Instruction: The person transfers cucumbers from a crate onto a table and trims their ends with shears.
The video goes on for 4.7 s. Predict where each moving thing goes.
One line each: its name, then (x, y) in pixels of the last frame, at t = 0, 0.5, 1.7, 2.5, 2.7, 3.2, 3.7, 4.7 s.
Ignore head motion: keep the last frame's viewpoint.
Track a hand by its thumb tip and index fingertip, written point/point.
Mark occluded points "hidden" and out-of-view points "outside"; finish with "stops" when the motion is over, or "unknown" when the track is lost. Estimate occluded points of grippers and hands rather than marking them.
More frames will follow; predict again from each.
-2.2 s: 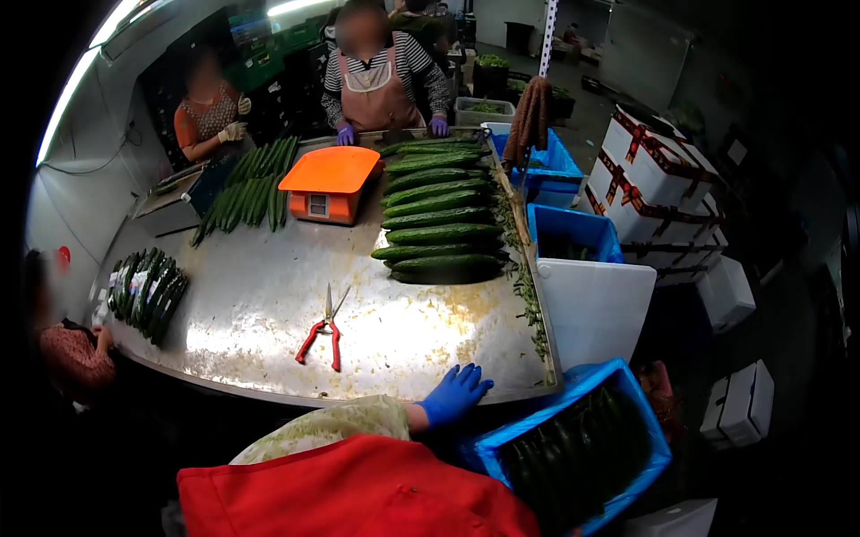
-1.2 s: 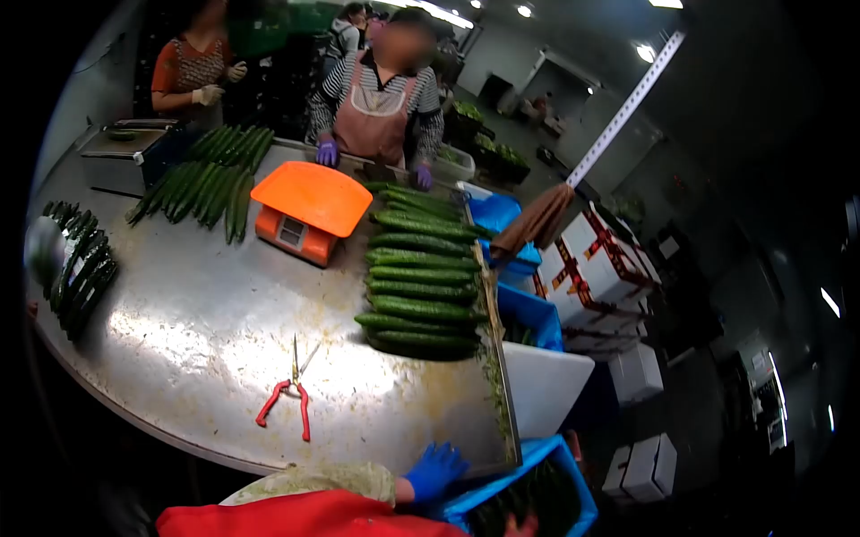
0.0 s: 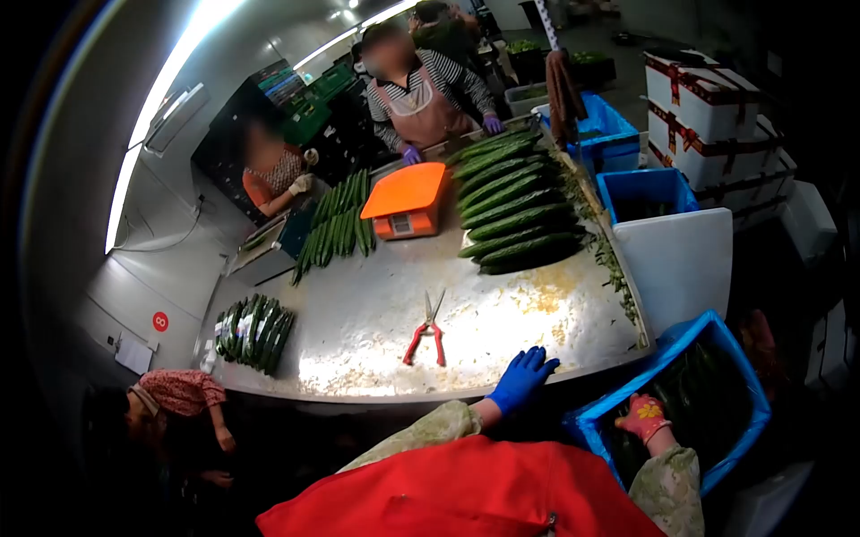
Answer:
bunch of long green cucumbers: hidden hidden (688, 437) (581, 262) (515, 279) (551, 306) (547, 309) (544, 318)
left hand: (544, 382)/(554, 359) (546, 385)/(555, 358) (545, 386)/(555, 360) (434, 268)/(432, 253) (408, 242)/(427, 228) (523, 298)/(532, 269) (535, 297)/(544, 274) (547, 295)/(551, 274)
right hand: (617, 422)/(633, 400) (635, 418)/(643, 402) (736, 396)/(742, 403) (630, 160)/(627, 134) (558, 197)/(560, 203) (611, 262)/(620, 268) (549, 333)/(549, 338) (555, 328)/(552, 334)

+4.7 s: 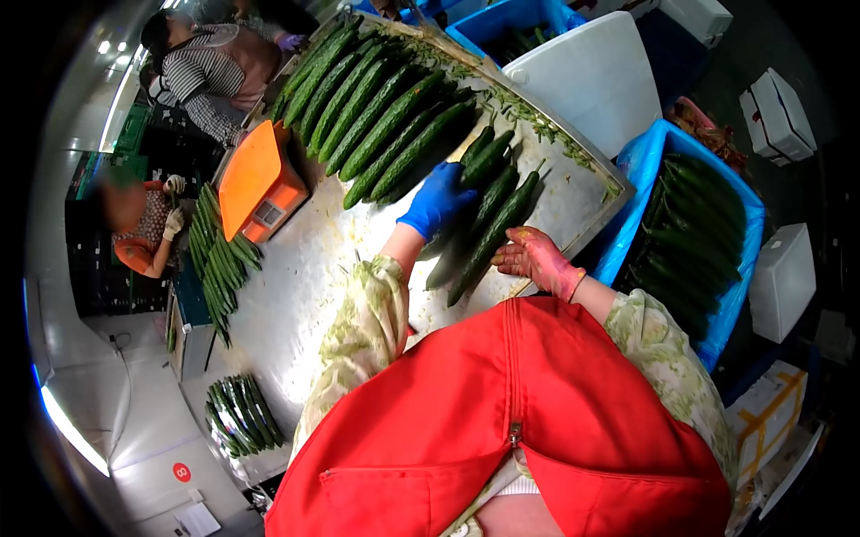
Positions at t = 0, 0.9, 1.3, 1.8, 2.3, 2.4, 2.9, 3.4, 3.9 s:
bunch of long green cucumbers: (481, 215) (470, 216) (474, 218) (468, 203) (461, 206) stops
left hand: (474, 194)/(462, 165) (450, 193)/(431, 153) (450, 194)/(433, 157) (474, 196)/(439, 155) (506, 280)/(485, 236) stops
right hand: (509, 229)/(506, 234) (510, 230)/(507, 235) (503, 221)/(494, 230) (504, 236)/(497, 241) (537, 258)/(531, 250) stops

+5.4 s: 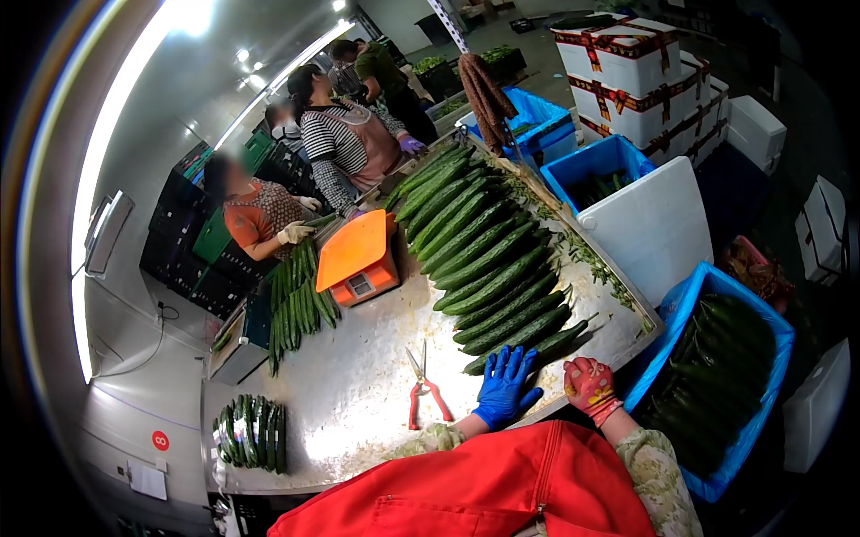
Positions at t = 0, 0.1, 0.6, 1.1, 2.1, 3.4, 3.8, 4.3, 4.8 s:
right hand: (568, 375)/(568, 368) (568, 375)/(568, 368) (567, 375)/(568, 368) (567, 375)/(567, 368) (573, 383)/(573, 365) (598, 323)/(588, 330) (681, 336)/(691, 316) (694, 345)/(708, 302) (696, 342)/(706, 312)

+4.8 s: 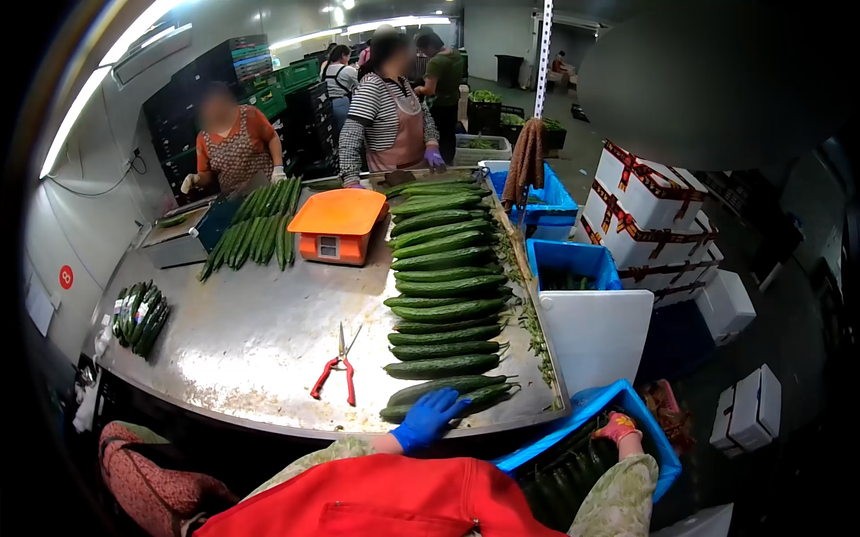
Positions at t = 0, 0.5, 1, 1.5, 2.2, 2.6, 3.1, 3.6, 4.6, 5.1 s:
bunch of long green cucumbers: (591, 438) (589, 436) (614, 432) (667, 426) (457, 347) (451, 349) (451, 350) (451, 350) (451, 350) hidden
bunch of long green cucumbers: hidden hidden hidden hidden hidden hidden (600, 477) (608, 468) (587, 389) (449, 341)
left hand: (456, 420)/(468, 399) (456, 421)/(468, 399) (454, 419)/(467, 400) (443, 402)/(449, 378) (428, 370)/(430, 328) (435, 380)/(452, 350) (441, 386)/(459, 356) (437, 396)/(449, 366) (398, 344)/(396, 311) (445, 350)/(448, 316)
right hand: (591, 437)/(610, 419) (594, 437)/(609, 418) (646, 426)/(661, 413) (744, 415)/(738, 404) (506, 312)/(512, 305) (646, 413)/(646, 405) (578, 470)/(606, 448) (570, 465)/(588, 454) (655, 372)/(647, 362) (569, 374)/(565, 363)

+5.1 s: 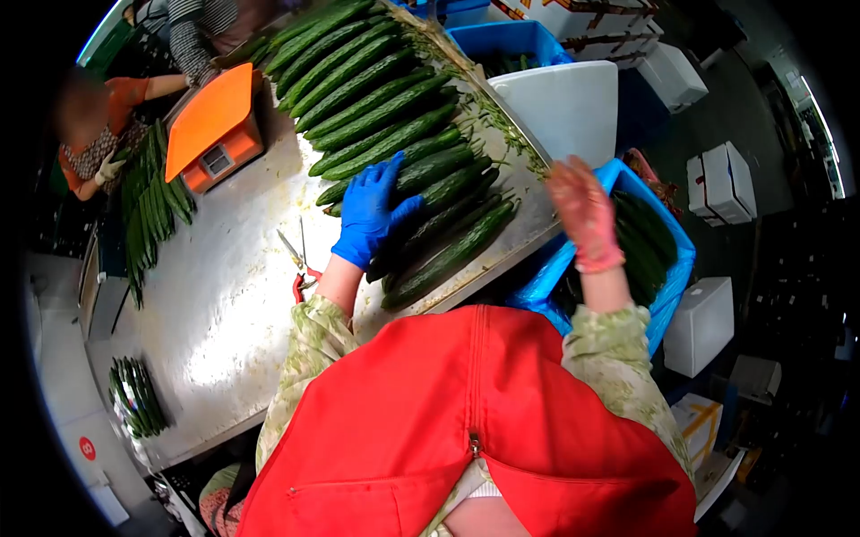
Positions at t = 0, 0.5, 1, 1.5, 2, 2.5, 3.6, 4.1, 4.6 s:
bunch of long green cucumbers: (414, 181) (430, 194) (430, 194) (430, 194) (430, 194) hidden hidden hidden hidden
bunch of long green cucumbers: (651, 229) (651, 229) (655, 228) (655, 226) (594, 152) (413, 174) (406, 182) stops
pair of dark green cucumbers: (591, 238) (591, 238) (591, 238) (591, 238) hidden hidden (589, 244) (599, 234) (391, 87)
left hand: (419, 198)/(400, 153) (395, 163)/(393, 147) (415, 172)/(405, 143) (417, 214)/(406, 182) (471, 212)/(430, 124) (419, 199)/(400, 141) (423, 201)/(408, 142) (419, 202)/(400, 142) (411, 193)/(392, 144)
right hand: (587, 176)/(574, 162) (657, 266)/(656, 258) (620, 222)/(631, 190) (631, 213)/(638, 198) (675, 105)/(662, 90) (605, 144)/(605, 130) (596, 231)/(601, 222) (601, 230)/(618, 225) (435, 125)/(396, 55)

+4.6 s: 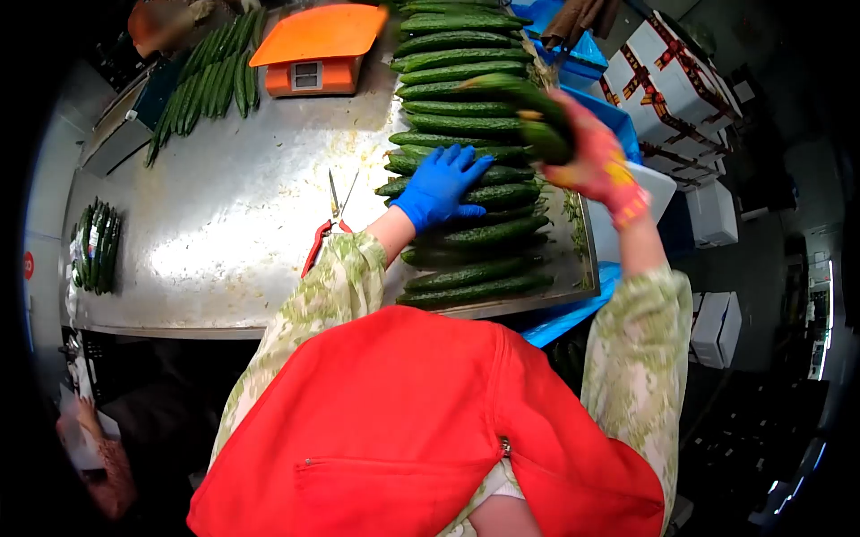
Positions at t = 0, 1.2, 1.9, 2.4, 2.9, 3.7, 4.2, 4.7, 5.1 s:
pair of dark green cucumbers: (527, 113) (487, 132) (476, 129) (476, 142) (468, 170) stops
left hand: (481, 206)/(488, 157) (454, 152)/(452, 120) (485, 160)/(495, 125) (488, 161)/(498, 140) (469, 248)/(486, 196) (475, 237)/(489, 191) (497, 265)/(506, 222) (494, 282)/(507, 245) (470, 270)/(482, 237)
right hand: (548, 165)/(553, 93) (608, 272)/(612, 261) (529, 157)/(532, 161) (564, 172)/(560, 173) (650, 324)/(648, 318) (547, 382)/(558, 346) (542, 378)/(548, 354) (546, 374)/(543, 359) (556, 374)/(566, 371)

